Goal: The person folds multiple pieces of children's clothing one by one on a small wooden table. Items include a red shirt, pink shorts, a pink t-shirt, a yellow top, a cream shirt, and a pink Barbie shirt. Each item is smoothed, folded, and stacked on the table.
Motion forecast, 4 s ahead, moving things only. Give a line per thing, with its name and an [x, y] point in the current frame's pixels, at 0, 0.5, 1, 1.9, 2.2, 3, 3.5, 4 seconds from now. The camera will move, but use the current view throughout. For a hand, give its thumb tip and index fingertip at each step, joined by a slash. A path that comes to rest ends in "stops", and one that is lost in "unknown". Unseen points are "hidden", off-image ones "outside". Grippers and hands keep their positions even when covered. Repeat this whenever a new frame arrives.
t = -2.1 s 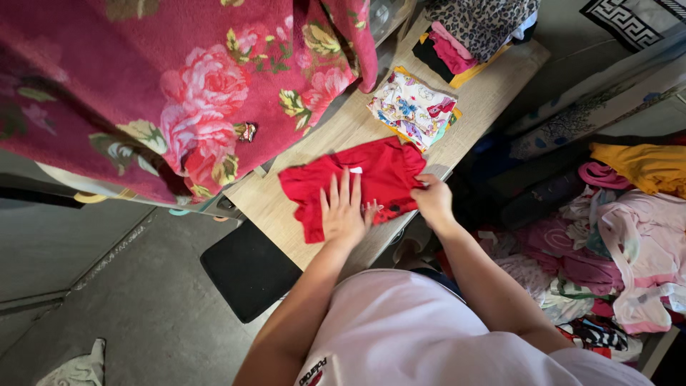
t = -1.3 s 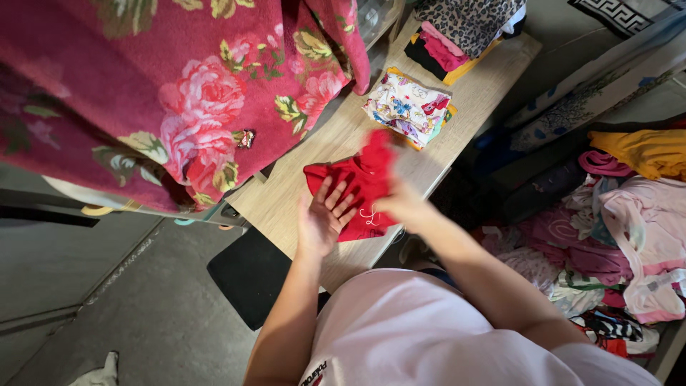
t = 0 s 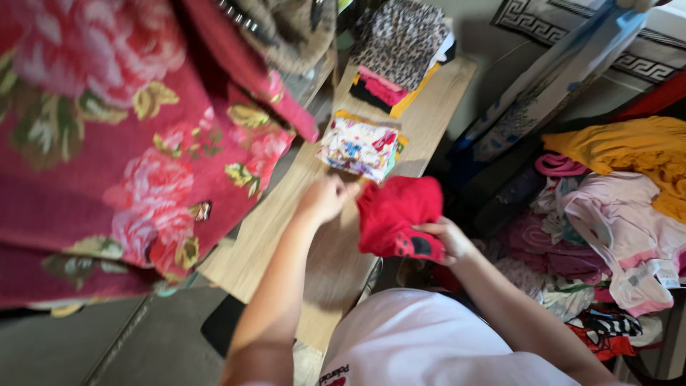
red children's shirt: [399, 214] [446, 192] [398, 153] [405, 156] [395, 156] [408, 154] stops
folded white patterned clothes stack: [359, 147] [369, 147] [350, 128] [347, 118] [340, 121] [352, 127] stops
pink pants with rainbow stripe: [627, 231] [627, 231] [627, 231] [627, 231] [627, 231] [627, 231] [616, 221] outside
left hand: [353, 190]/[338, 187] [370, 142]/[354, 123] [325, 154]/[322, 153] [362, 146]/[358, 107] [360, 142]/[358, 104] [438, 205]/[431, 172] [463, 260]/[458, 235] [544, 274]/[551, 210]
right hand: [414, 225]/[404, 213] [455, 209]/[450, 183] [409, 179]/[417, 155] [414, 185]/[425, 161] [405, 171]/[435, 158] [470, 229]/[483, 212] [587, 218]/[585, 215] outside

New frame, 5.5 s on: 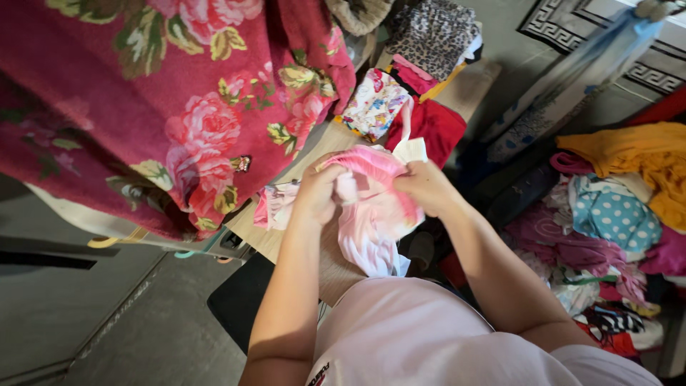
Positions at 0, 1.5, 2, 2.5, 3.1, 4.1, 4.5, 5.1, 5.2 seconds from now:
pink pants with rainbow stripe: [372, 204] [603, 323] [664, 285] [676, 322] [558, 299] [530, 291] [567, 280] [610, 336] [619, 329]
left hand: [348, 167]/[351, 158] outside [591, 294]/[614, 281] [623, 358]/[634, 341] [479, 204]/[488, 212] [492, 263]/[462, 247] [412, 217]/[430, 217] outside outside/[606, 376]
right hand: [396, 186]/[392, 185] [539, 255]/[533, 242] [596, 210]/[590, 196] [583, 232]/[572, 220] [584, 249]/[563, 236] [530, 243]/[514, 242] [648, 252]/[627, 250] [543, 245]/[534, 239] [550, 243]/[540, 238]

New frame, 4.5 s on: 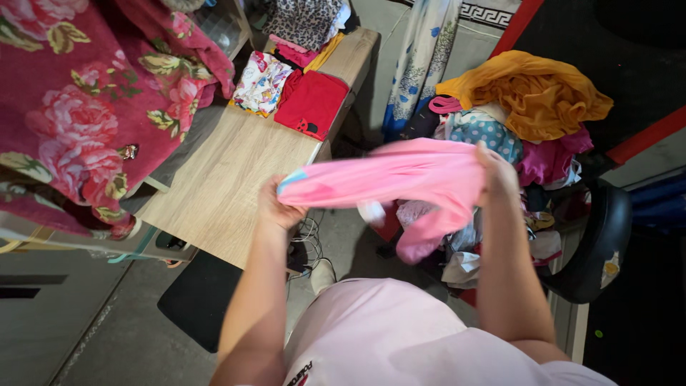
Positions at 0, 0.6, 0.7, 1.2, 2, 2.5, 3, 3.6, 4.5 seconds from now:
pink pants with rainbow stripe: [397, 182] [412, 212] [419, 204] [433, 209] [429, 221] [359, 183] [376, 199] [391, 184] [369, 161]
left hand: [287, 177]/[305, 173] [457, 285]/[462, 268] [437, 277]/[461, 255] [438, 273]/[442, 263] [408, 227]/[419, 216] [241, 129]/[244, 120] [387, 177]/[397, 160] [330, 146]/[321, 140] [327, 91]/[325, 85]
right hand: [478, 146]/[468, 151] [395, 166]/[387, 163] [397, 162]/[389, 160] [395, 149]/[390, 153] [396, 165]/[394, 168] [523, 212]/[520, 207] [385, 182]/[382, 120] [454, 148]/[452, 133] [405, 151]/[414, 134]

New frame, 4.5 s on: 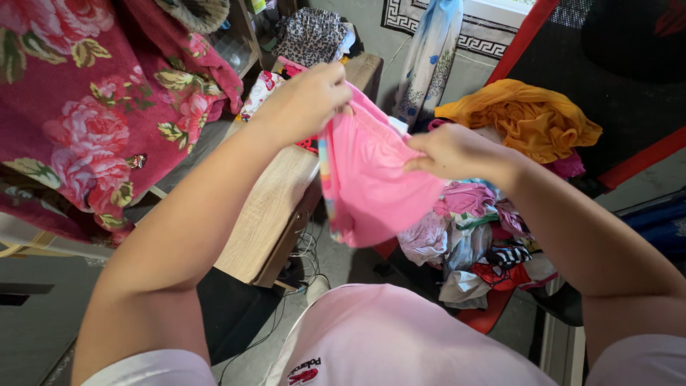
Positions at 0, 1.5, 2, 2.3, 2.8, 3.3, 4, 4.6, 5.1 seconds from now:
pink pants with rainbow stripe: [375, 177] [387, 163] [385, 145] [386, 147] [377, 141] [368, 105] [268, 210] [250, 197] [246, 195]
left hand: [340, 109]/[339, 104] [354, 81]/[349, 62] [388, 103]/[376, 84] [391, 108]/[386, 90] [356, 156]/[354, 157] [314, 184]/[338, 176] [130, 259]/[154, 233] [149, 266]/[147, 270] [121, 280]/[123, 288]
right hand: [410, 170]/[418, 154] [429, 145]/[417, 107] [417, 90]/[416, 93] [394, 55]/[392, 86] [385, 77]/[390, 77] [401, 23]/[394, 9] [379, 112]/[366, 106] [322, 124]/[321, 117] [336, 125]/[329, 105]

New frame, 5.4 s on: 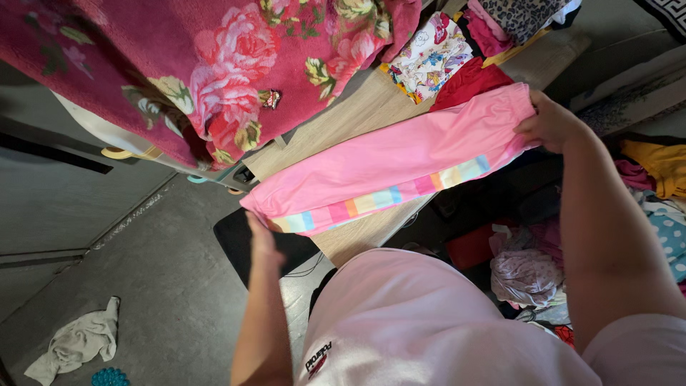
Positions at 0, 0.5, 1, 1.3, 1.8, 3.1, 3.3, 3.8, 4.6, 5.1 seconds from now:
pink pants with rainbow stripe: [388, 163] [364, 175] [399, 173] [410, 174] [416, 176] [359, 185] [360, 182] [429, 171] outside outside
left hand: [250, 215]/[265, 228] [215, 220]/[224, 204] [376, 187]/[379, 162] [416, 201]/[419, 173] [411, 195]/[420, 174] [337, 204]/[304, 186] [338, 200]/[321, 187] [404, 162]/[437, 140] [460, 98]/[449, 67] [465, 127]/[459, 102]
right hand: [519, 131]/[516, 103] [503, 150]/[498, 120] [486, 164]/[481, 133] [493, 170]/[490, 138] [496, 172]/[493, 143] [366, 201]/[364, 171] [368, 196]/[366, 167] [450, 192]/[436, 147] outside outside/[571, 5]

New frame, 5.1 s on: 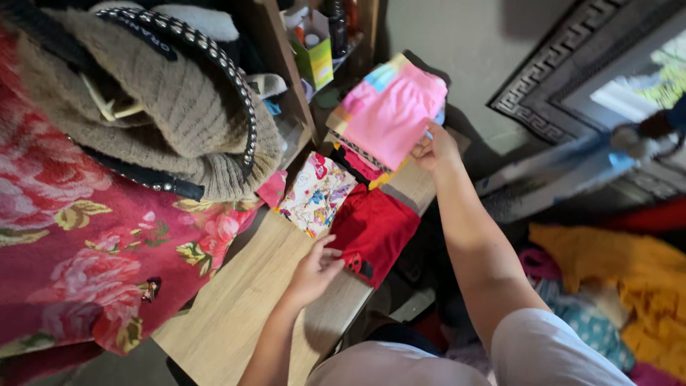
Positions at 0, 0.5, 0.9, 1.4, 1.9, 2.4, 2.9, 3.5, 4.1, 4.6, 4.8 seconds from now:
pink pants with rainbow stripe: [392, 110] [410, 139] stops
pink t-shirt with lettering: [528, 360] [528, 360] [528, 360] [528, 360] outside outside outside outside outside outside outside
left hand: [341, 264]/[333, 238] [369, 351]/[374, 325] [387, 384]/[391, 359] outside outside outside [501, 380]/outside outside outside outside [275, 337]/[297, 315]
right hand: [425, 119]/[419, 123] [426, 340]/[420, 337] outside [544, 382]/[577, 365] outside outside outside outside outside outside outside

